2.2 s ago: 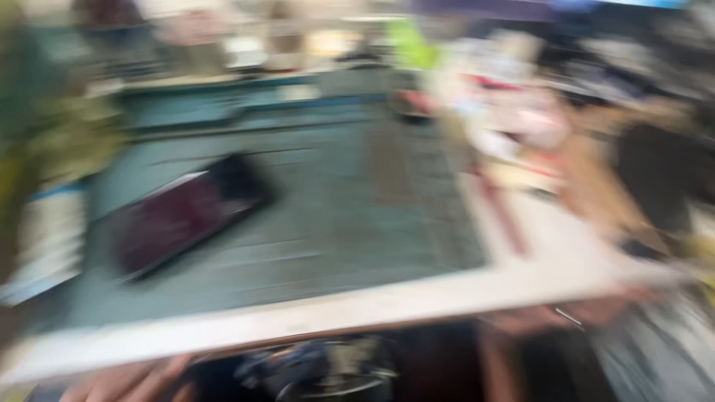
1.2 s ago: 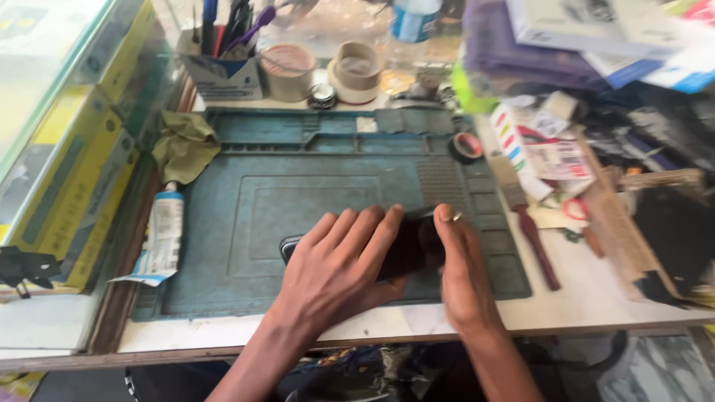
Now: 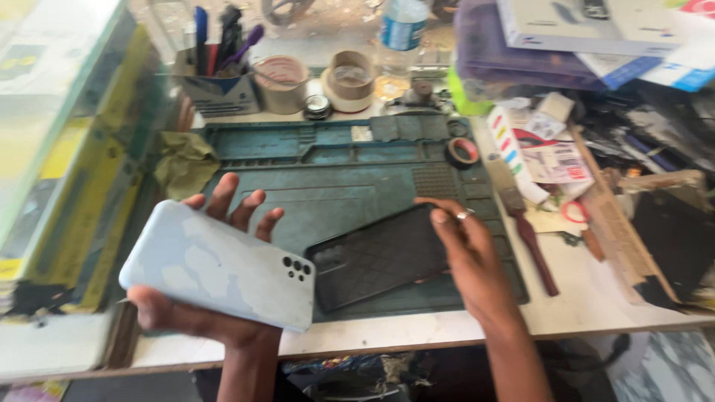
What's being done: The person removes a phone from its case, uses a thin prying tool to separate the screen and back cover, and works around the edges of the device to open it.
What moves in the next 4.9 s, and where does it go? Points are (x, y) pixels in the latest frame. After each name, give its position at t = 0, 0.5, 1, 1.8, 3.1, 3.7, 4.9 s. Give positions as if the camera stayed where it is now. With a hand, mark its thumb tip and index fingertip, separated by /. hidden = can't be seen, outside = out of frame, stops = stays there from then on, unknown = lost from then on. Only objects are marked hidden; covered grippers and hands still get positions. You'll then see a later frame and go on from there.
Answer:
light blue smartphone: (218, 266) (239, 284) (280, 260) (319, 261) (299, 268) (285, 270) (295, 265)
black phone case: (380, 257) (366, 182) (300, 132) stops
left hand: (142, 291)/(206, 203) (134, 285)/(220, 203) (210, 258)/(244, 232) (293, 237)/(281, 216) (262, 243)/(288, 217) (267, 251)/(273, 230) (289, 245)/(263, 238)
right hand: (436, 213)/(420, 209) (421, 163)/(405, 153) (338, 262)/(332, 209) (161, 366)/(156, 299) (25, 331)/(48, 321) (316, 278)/(330, 254) (376, 301)/(395, 286)

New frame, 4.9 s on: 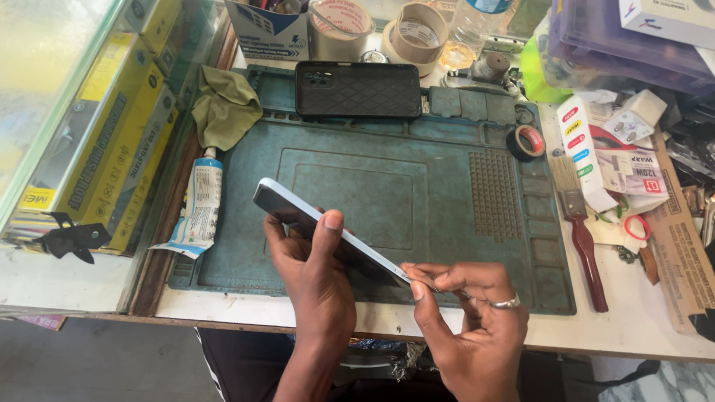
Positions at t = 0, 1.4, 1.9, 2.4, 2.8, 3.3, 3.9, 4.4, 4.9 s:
light blue smartphone: (335, 237) (347, 232) (339, 229) (360, 228) (354, 229) (342, 223) (345, 224) (340, 217) (340, 218)
small SIM ejector pin: (407, 277) hidden hidden hidden hidden hidden hidden hidden (426, 238)
left hand: (333, 215)/(300, 201) (370, 212)/(319, 197) (360, 209)/(311, 198) (405, 221)/(324, 184) (402, 209)/(326, 181) (375, 201)/(306, 181) (379, 208)/(313, 187) (371, 204)/(309, 186) (365, 212)/(296, 185)
right hand: (417, 289)/(443, 278) (431, 274)/(451, 300) (424, 273)/(439, 309) (456, 290)/(475, 310) (435, 285)/(431, 302) (440, 271)/(443, 258) (443, 263)/(437, 253) (425, 249)/(426, 246) (445, 249)/(432, 235)

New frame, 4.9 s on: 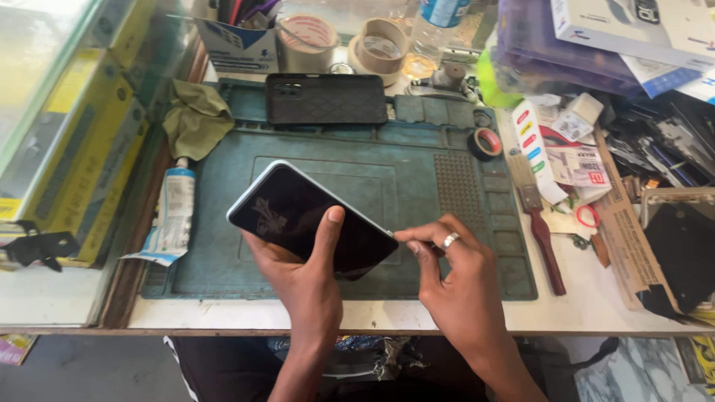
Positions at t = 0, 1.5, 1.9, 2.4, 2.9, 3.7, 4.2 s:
light blue smartphone: (313, 220) (308, 222) (310, 218) (330, 210) (309, 212) (248, 253) (265, 250)
SIM card tray: hidden (386, 230) (385, 234) (387, 248) (386, 235) (320, 215) (320, 215)
small SIM ejector pin: (397, 236) hidden hidden hidden hidden hidden (431, 225)
left hand: (336, 212)/(269, 191) (322, 218)/(270, 193) (321, 210)/(255, 184) (340, 191)/(314, 173) (317, 195)/(289, 173) (207, 224)/(255, 205) (224, 233)/(239, 218)
right hand: (415, 245)/(402, 232) (394, 256)/(392, 243) (442, 228)/(432, 218) (391, 243)/(386, 247) (398, 222)/(396, 228) (459, 238)/(454, 219) (525, 226)/(522, 212)

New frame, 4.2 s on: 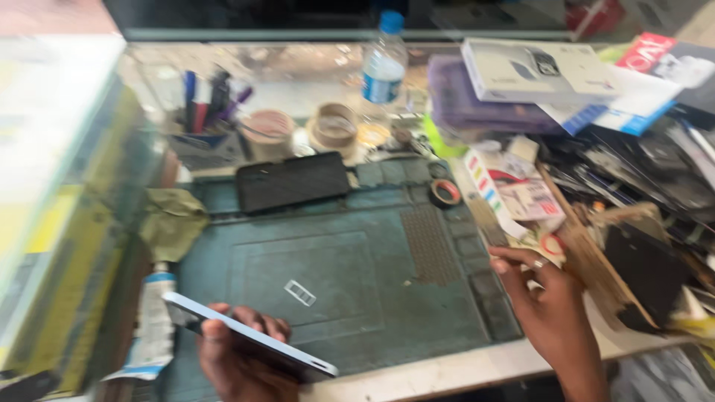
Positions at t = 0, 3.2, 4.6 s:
right hand: (498, 265)/(493, 251) (417, 149)/(397, 126) (253, 122)/(244, 114)

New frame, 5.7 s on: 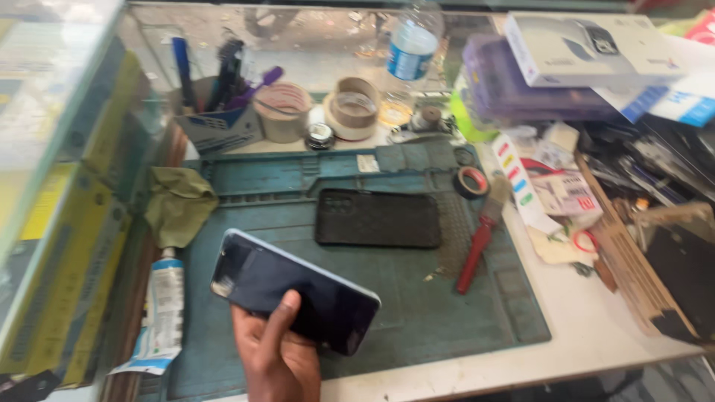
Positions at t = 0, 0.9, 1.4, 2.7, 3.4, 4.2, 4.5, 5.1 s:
light blue smartphone: (295, 291) (315, 313) (317, 316) (318, 335) (319, 335) (323, 306) stops
thin metal prying tool: hidden (497, 381) (504, 391) outside outside (457, 384) (439, 392) (443, 365)
left hand: (290, 298)/(257, 259) (318, 298)/(288, 283) (336, 306)/(288, 283) (358, 333)/(287, 298) (366, 333)/(295, 303) (364, 298)/(314, 284) stops
right hand: (423, 329)/(411, 324) (421, 360)/(432, 351) (429, 367)/(437, 357) (445, 378)/(455, 369) (445, 378)/(457, 375) (410, 344)/(420, 349) (405, 340)/(412, 345) (395, 317)/(401, 325)

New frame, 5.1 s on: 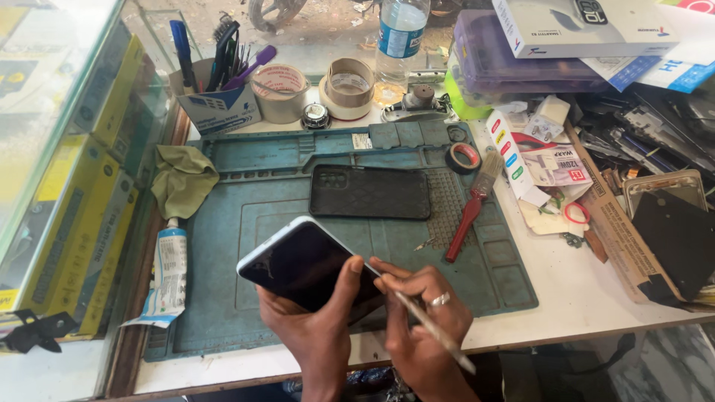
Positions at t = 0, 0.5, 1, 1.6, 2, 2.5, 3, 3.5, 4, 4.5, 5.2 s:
light blue smartphone: (313, 271) (312, 264) (309, 265) (304, 269) (297, 274) (308, 270) (305, 270) (306, 278) (305, 266) (287, 307) (325, 255)
thin metal prying tool: (429, 325) (432, 318) (443, 298) (416, 334) (410, 335) (404, 343) (414, 315) (421, 343) (406, 367) (349, 384) (408, 267)
left hand: (354, 260)/(309, 251) (337, 251)/(307, 249) (337, 256)/(310, 252) (320, 251)/(303, 250) (309, 255)/(293, 253) (317, 250)/(302, 246) (327, 257)/(304, 251) (328, 266)/(305, 258) (281, 276)/(304, 261) (184, 337)/(276, 280) (333, 239)/(324, 234)
right hand: (385, 281)/(390, 288) (389, 285)/(398, 285) (386, 283)/(390, 287) (361, 283)/(374, 289) (374, 307)/(385, 292) (365, 287)/(375, 295) (369, 277)/(378, 281) (366, 291)/(377, 299) (358, 311)/(368, 309) outside/(353, 368) (383, 263)/(391, 250)

